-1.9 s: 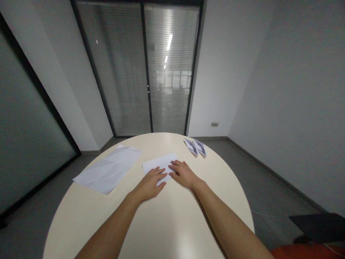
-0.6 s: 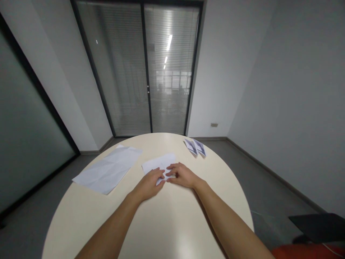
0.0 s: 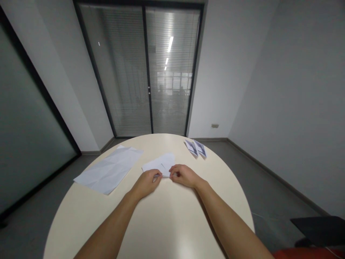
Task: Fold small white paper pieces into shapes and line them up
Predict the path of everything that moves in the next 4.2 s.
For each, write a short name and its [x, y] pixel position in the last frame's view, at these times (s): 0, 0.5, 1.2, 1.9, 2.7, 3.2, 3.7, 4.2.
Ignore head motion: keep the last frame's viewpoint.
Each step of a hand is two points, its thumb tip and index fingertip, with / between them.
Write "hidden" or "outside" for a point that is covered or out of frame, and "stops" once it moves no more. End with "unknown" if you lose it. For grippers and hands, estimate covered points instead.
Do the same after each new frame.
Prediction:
white paper folded into a hat shape: [161, 167] [162, 168] [162, 168] [164, 170] [164, 172] [164, 172] [165, 174] [171, 183]
left hand: [161, 176]/[164, 177] [158, 173]/[158, 163] [157, 173]/[159, 172] [162, 179]/[162, 170] [163, 182]/[164, 171] [163, 183]/[164, 171] [160, 180]/[164, 171] [158, 184]/[170, 179]
right hand: [173, 178]/[170, 178] [170, 181]/[169, 180] [169, 184]/[166, 179] [168, 179]/[167, 163] [175, 165]/[171, 164] [173, 172]/[168, 169] [170, 176]/[170, 177] [170, 174]/[165, 174]

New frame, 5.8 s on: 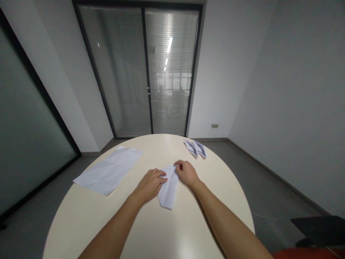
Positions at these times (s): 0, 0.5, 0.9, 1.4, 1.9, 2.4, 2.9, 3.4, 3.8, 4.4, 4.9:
white paper folded into a hat shape: [167, 187] [162, 179] [163, 177] [164, 175] [164, 175] [164, 175] [161, 173] [165, 171] [164, 172] [161, 176] [162, 179]
left hand: [162, 182]/[169, 183] [167, 185]/[165, 175] [165, 185]/[165, 174] [164, 183]/[166, 176] [159, 175]/[161, 175] [156, 175]/[160, 172] [155, 174]/[158, 170] [161, 179]/[168, 175] [164, 180]/[167, 175] [161, 178]/[159, 169] [161, 182]/[161, 170]
right hand: [178, 168]/[175, 165] [178, 167]/[175, 165] [170, 174]/[168, 171] [168, 182]/[167, 175] [170, 174]/[170, 175] [173, 173]/[168, 167] [164, 183]/[159, 174] [170, 176]/[163, 169] [175, 173]/[168, 172] [173, 179]/[166, 180] [176, 172]/[168, 167]

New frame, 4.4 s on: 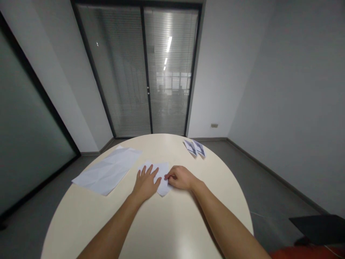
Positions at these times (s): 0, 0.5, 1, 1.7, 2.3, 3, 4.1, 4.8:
white paper folded into a hat shape: [160, 176] [161, 179] [160, 180] [162, 172] [164, 167] [163, 164] [166, 176] [167, 178]
left hand: [160, 178]/[158, 169] [159, 182]/[159, 170] [159, 179]/[163, 175] [162, 183]/[166, 178] [156, 173]/[157, 173] [150, 169]/[150, 165] [159, 182]/[163, 173] [164, 187]/[167, 175]
right hand: [172, 179]/[165, 180] [175, 172]/[167, 167] [174, 173]/[168, 170] [172, 178]/[167, 175] [171, 170]/[171, 172] [176, 162]/[176, 157] [177, 169]/[174, 162] [172, 173]/[168, 171]

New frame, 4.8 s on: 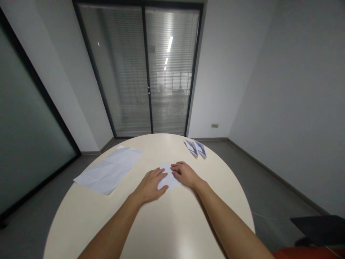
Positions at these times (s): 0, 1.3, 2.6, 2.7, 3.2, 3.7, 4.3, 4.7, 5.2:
left hand: [166, 187]/[168, 175] [167, 186]/[168, 175] [161, 179]/[161, 170] [161, 179]/[161, 170] [159, 176]/[156, 169] [151, 176]/[146, 173] [149, 175]/[147, 173] [149, 175]/[150, 176] [150, 173]/[151, 177]
right hand: [173, 172]/[169, 171] [175, 172]/[170, 172] [179, 170]/[176, 167] [178, 170]/[175, 167] [179, 169]/[176, 171] [179, 170]/[178, 172] [179, 170]/[178, 172] [177, 172]/[176, 172] [171, 179]/[175, 170]

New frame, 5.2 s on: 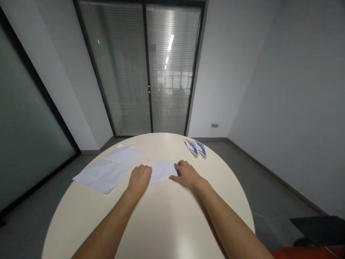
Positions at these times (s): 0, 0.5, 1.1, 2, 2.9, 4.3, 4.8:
white paper folded into a hat shape: [163, 171] [163, 168] stops
left hand: [149, 172]/[150, 176] [159, 178]/[157, 172] [155, 175]/[156, 171] [150, 173]/[153, 169] [150, 170]/[151, 166] [164, 178]/[165, 169] [163, 177]/[163, 169]
right hand: [171, 178]/[174, 169] [172, 174]/[175, 167] [175, 174]/[178, 173] [181, 168]/[178, 169] [181, 163]/[180, 161] [167, 177]/[167, 164] [172, 171]/[171, 170]

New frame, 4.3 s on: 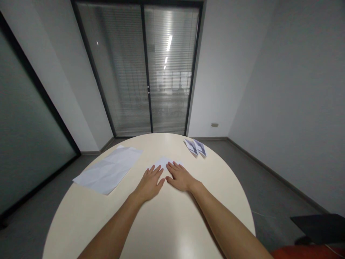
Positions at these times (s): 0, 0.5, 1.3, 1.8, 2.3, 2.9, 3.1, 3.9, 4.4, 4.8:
white paper folded into a hat shape: [164, 166] [163, 168] [161, 174] [163, 173] [163, 169] [166, 171] [166, 171] [163, 166] stops
left hand: [163, 179]/[164, 170] [163, 179]/[162, 170] [160, 179]/[162, 171] [164, 182]/[164, 174] [161, 177]/[165, 175] [161, 176]/[166, 174] [161, 174]/[165, 174] [155, 170]/[155, 167] [151, 170]/[150, 166] [150, 171]/[149, 169]
right hand: [167, 178]/[166, 165] [171, 172]/[171, 171] [175, 171]/[170, 170] [174, 173]/[169, 171] [170, 176]/[166, 173] [169, 178]/[165, 172] [173, 172]/[169, 172] [175, 166]/[171, 159] [178, 167]/[179, 153] [178, 168]/[179, 162]

